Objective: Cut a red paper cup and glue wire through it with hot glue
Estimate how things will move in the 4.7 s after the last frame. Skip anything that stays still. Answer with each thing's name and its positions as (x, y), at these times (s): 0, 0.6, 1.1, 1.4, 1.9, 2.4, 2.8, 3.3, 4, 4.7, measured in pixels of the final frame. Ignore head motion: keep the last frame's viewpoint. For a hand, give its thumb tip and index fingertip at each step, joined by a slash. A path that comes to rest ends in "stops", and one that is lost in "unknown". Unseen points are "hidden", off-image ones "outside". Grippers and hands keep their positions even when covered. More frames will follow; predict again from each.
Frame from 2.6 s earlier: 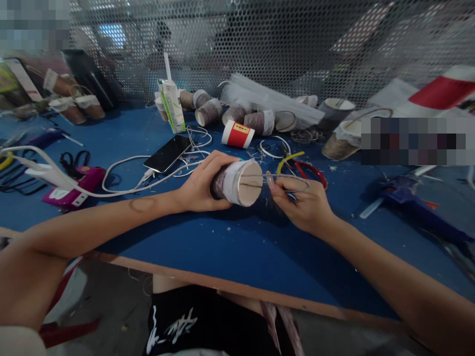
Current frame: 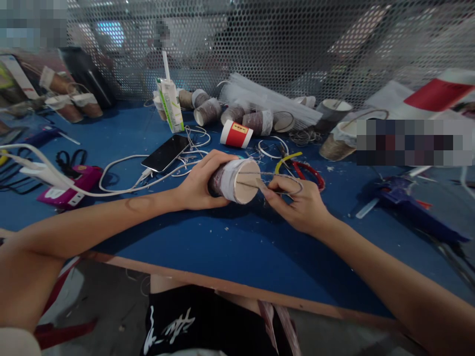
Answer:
twine-wrapped paper cup with white lace trim and wire handle: (237, 181) (236, 177) (236, 178) (237, 180) (224, 158) (228, 162) (234, 174) (237, 180) stops
left hand: (233, 198)/(241, 161) (234, 199)/(237, 163) (235, 199)/(240, 160) (234, 199)/(242, 160) (232, 180)/(222, 149) (233, 185)/(222, 150) (236, 194)/(232, 157) (236, 197)/(239, 160) stops
right hand: (263, 188)/(274, 200) (270, 187)/(271, 201) (266, 187)/(268, 196) (262, 189)/(267, 197) (276, 179)/(273, 181) (275, 177)/(272, 182) (268, 184)/(268, 185) (258, 181)/(268, 196) (261, 180)/(274, 202) (265, 184)/(276, 198)

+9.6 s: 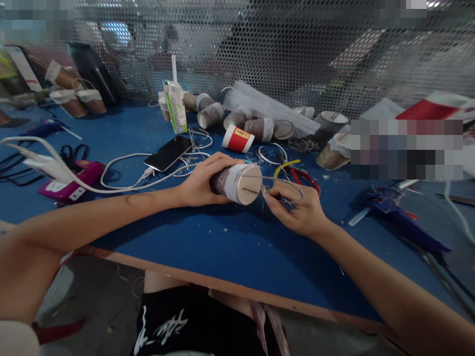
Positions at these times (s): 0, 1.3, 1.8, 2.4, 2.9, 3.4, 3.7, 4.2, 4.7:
twine-wrapped paper cup with white lace trim and wire handle: (238, 183) (237, 180) (238, 179) (238, 178) (242, 179) (250, 174) (259, 174) (261, 171) (268, 165)
left hand: (235, 200)/(245, 164) (237, 199)/(242, 162) (237, 198)/(241, 161) (237, 196)/(243, 161) (237, 200)/(241, 163) (237, 189)/(240, 164) (230, 171)/(236, 160) (226, 160)/(232, 153) (225, 161)/(235, 151)
right hand: (265, 193)/(276, 206) (266, 183)/(275, 201) (262, 181)/(251, 189) (260, 181)/(248, 166) (261, 179)/(248, 169) (270, 178)/(259, 174) (282, 179)/(268, 174) (285, 178)/(271, 172) (283, 177)/(273, 173)

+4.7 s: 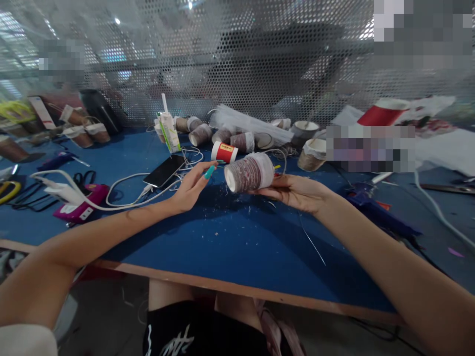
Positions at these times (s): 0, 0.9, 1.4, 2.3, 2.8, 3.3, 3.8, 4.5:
twine-wrapped paper cup with white lace trim and wire handle: (249, 173) (271, 150) (236, 187) (261, 159) (264, 159) (257, 166) (231, 190) (231, 194)
left hand: (210, 173)/(219, 164) (208, 176)/(210, 152) (222, 199)/(227, 178) (215, 178)/(213, 163) (208, 176)/(212, 160) (203, 174)/(212, 156) (225, 207)/(227, 165) (223, 204)/(226, 173)
right hand: (264, 182)/(254, 179) (275, 172)/(260, 159) (248, 195)/(240, 191) (271, 172)/(267, 168) (274, 173)/(268, 169) (274, 170)/(268, 168) (250, 182)/(240, 172) (254, 186)/(244, 165)

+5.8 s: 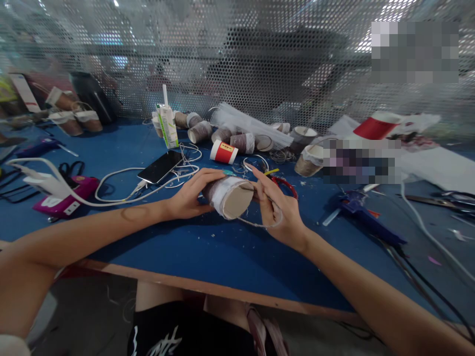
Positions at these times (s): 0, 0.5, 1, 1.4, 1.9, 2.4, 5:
left hand: (221, 206)/(227, 176) (223, 210)/(227, 177) (224, 216)/(223, 183) (222, 209)/(226, 177) (221, 207)/(226, 176) (221, 205)/(226, 177) (192, 166)/(205, 154)
right hand: (256, 191)/(249, 165) (257, 189)/(250, 164) (250, 187)/(234, 185) (257, 193)/(251, 164) (256, 195)/(249, 163) (253, 195)/(247, 166) (263, 176)/(256, 166)

